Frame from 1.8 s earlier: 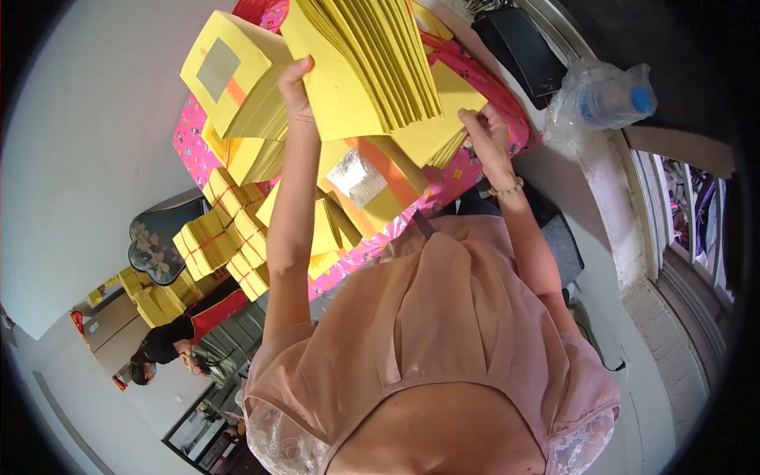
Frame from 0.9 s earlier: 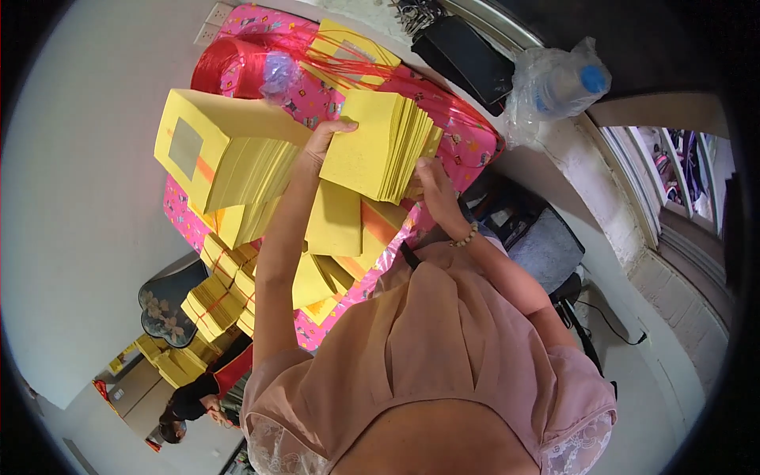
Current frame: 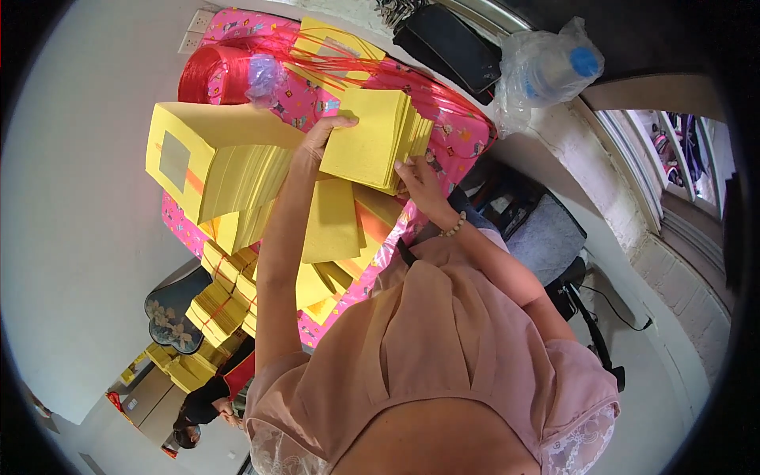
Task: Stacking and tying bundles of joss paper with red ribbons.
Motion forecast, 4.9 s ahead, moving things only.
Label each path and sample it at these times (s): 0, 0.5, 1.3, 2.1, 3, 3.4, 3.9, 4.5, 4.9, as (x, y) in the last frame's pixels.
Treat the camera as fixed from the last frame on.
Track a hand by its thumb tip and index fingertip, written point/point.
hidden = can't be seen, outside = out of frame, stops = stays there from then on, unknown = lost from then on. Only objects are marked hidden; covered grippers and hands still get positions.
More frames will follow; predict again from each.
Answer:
thick stack of yellow joss paper: (372, 140) (382, 143) (384, 139) (379, 140) (380, 148) (389, 148) (379, 148) (381, 145) (392, 142)
left hand: (354, 120)/(364, 119) (367, 127)/(375, 124) (366, 125)/(375, 125) unknown
right hand: (396, 163)/(401, 165) (416, 162)/(426, 158) (415, 137)/(426, 132) (427, 125)/(430, 113) (433, 123)/(424, 114) (430, 147)/(422, 135) (428, 150)/(424, 140) (386, 121)/(383, 85) (401, 119)/(403, 86)

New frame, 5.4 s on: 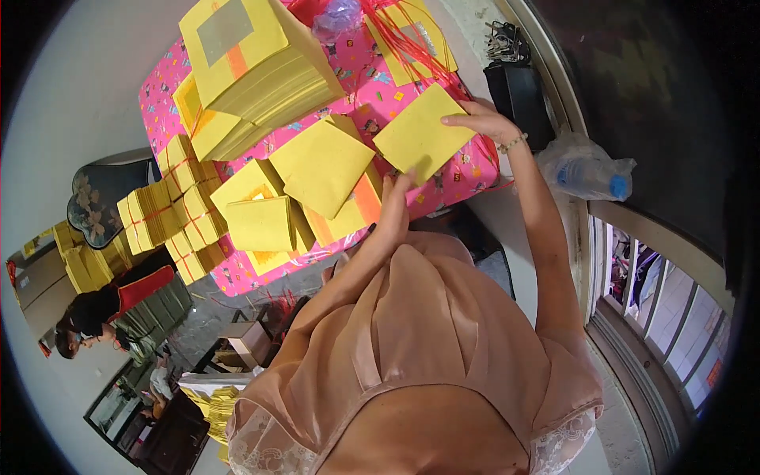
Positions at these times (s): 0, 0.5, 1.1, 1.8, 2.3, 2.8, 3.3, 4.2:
thick stack of yellow joss paper: (424, 134) (423, 129) (417, 134) (418, 134) (417, 135) (419, 136) (428, 131) (440, 139)
left hand: (407, 172)/(408, 163) (372, 145)/(402, 135) (366, 150)/(392, 135) (375, 152)/(401, 145) (370, 155)/(386, 140) (375, 157)/(394, 147) (431, 137)/(405, 95) (442, 154)/(426, 115)
right hand: (442, 122)/(437, 115) (452, 115)/(446, 87) (444, 132)/(433, 102) (449, 132)/(441, 109) (449, 131)/(442, 108) (449, 133)/(442, 112) (448, 133)/(440, 113) (446, 65)/(455, 68)

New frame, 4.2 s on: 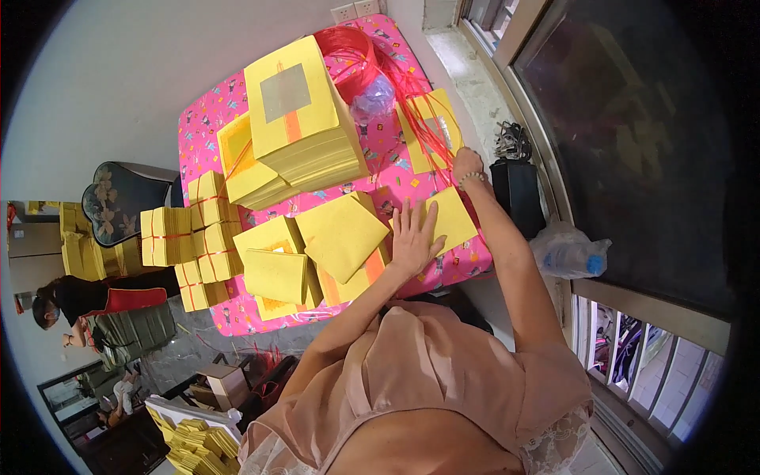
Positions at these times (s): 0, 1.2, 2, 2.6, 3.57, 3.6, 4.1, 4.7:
thick stack of yellow joss paper: (442, 223) (438, 222) (438, 223) (435, 227) (435, 227) (435, 227) (435, 227) (419, 226)
length of red ribbon: (449, 145) (503, 80) (480, 221) (450, 228) (431, 232) (431, 233) (414, 228) (406, 229)
left hand: (443, 238)/(433, 202) (440, 239)/(435, 211) (434, 219)/(424, 202) (423, 196)/(415, 192) (414, 196)/(411, 197) (414, 196)/(411, 198) (408, 191)/(401, 197) (400, 199)/(395, 203)
right hand: (454, 156)/(462, 158) (519, 102)/(518, 103) (440, 222)/(444, 222) (429, 224)/(434, 224) (449, 259)/(440, 260) (447, 258)/(437, 261) (434, 250)/(424, 252) (431, 248)/(420, 250)

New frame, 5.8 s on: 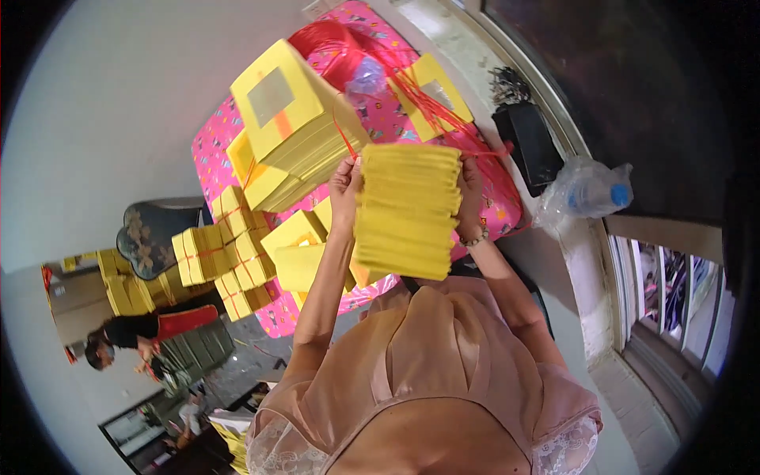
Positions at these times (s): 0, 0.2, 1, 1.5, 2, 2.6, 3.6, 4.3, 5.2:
thick stack of yellow joss paper: (406, 210) (366, 210) (359, 232) stops
length of red ribbon: (473, 154) (420, 155) (342, 195) (370, 205) (374, 194) (377, 210) (377, 234) (359, 225) (356, 227)
left hand: (360, 159)/(369, 160) (318, 183)/(326, 177) (331, 242)/(331, 236) (353, 214)/(354, 209) (358, 206)/(355, 197) (361, 230)/(364, 223) (344, 229)/(347, 227) (308, 194)/(316, 197) (330, 199)/(332, 196)
right hand: (459, 155)/(447, 153) (399, 163)/(393, 161) (357, 199)/(357, 199) (345, 224)/(341, 217) (375, 187)/(385, 184) (376, 173)/(386, 177) (444, 247)/(438, 250) (416, 243)/(421, 245) (417, 245)/(419, 239)

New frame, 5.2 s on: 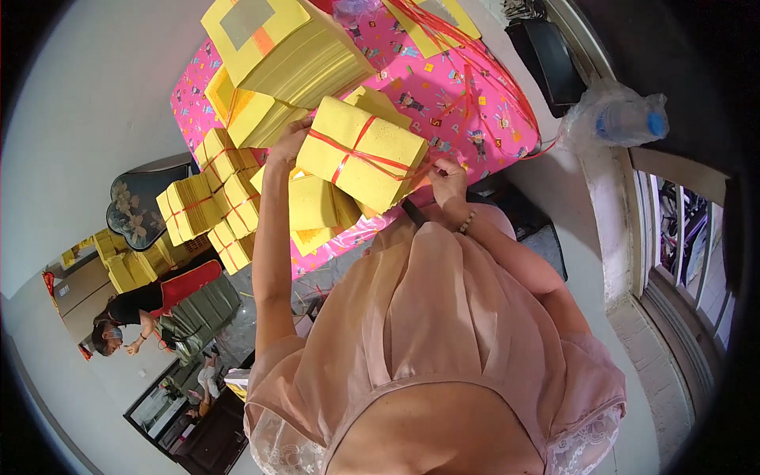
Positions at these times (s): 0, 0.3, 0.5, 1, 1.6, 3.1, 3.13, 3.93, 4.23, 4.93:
thick stack of yellow joss paper: (362, 153) (348, 159) (337, 155) (337, 139) (350, 152) (356, 153) stops
length of red ribbon: (355, 152) (329, 163) (325, 187) (357, 133) (368, 144) (403, 114) (404, 114) (376, 129) (370, 132) (380, 148)
left hand: (324, 123)/(326, 120) (298, 135)/(300, 127) (283, 140)/(288, 131) (273, 152)/(284, 151) (289, 181)/(300, 175) (396, 120)/(397, 110) (395, 122)/(398, 113) (382, 110)/(392, 133) (373, 123)/(376, 140) (381, 142)/(379, 125)
right hand: (424, 169)/(426, 163) (426, 164)/(423, 155) (423, 125)/(415, 112) (393, 91)/(379, 85) (412, 111)/(396, 111) (379, 115)/(374, 110) (378, 113)/(371, 109) (395, 112)/(396, 104) (396, 114)/(401, 105) (389, 119)/(383, 117)

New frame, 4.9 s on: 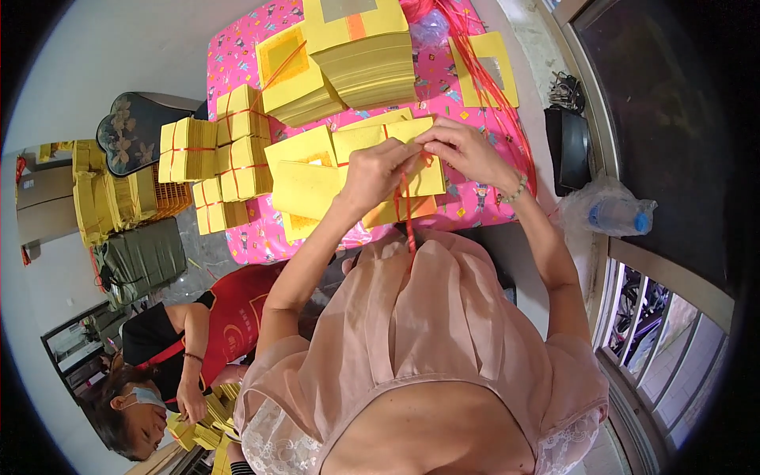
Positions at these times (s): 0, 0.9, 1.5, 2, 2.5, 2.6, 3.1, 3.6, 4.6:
length of red ribbon: (410, 166) (414, 151) (417, 150) (418, 152) (420, 153) (421, 149) (427, 157) stops
right hand: (430, 145)/(423, 142) (435, 140)/(437, 138) (438, 131)/(438, 137) (434, 146)/(452, 158) (440, 138)/(443, 151) (452, 126)/(450, 138) (483, 126)/(475, 134) (471, 127)/(464, 136) (476, 129)/(468, 139)

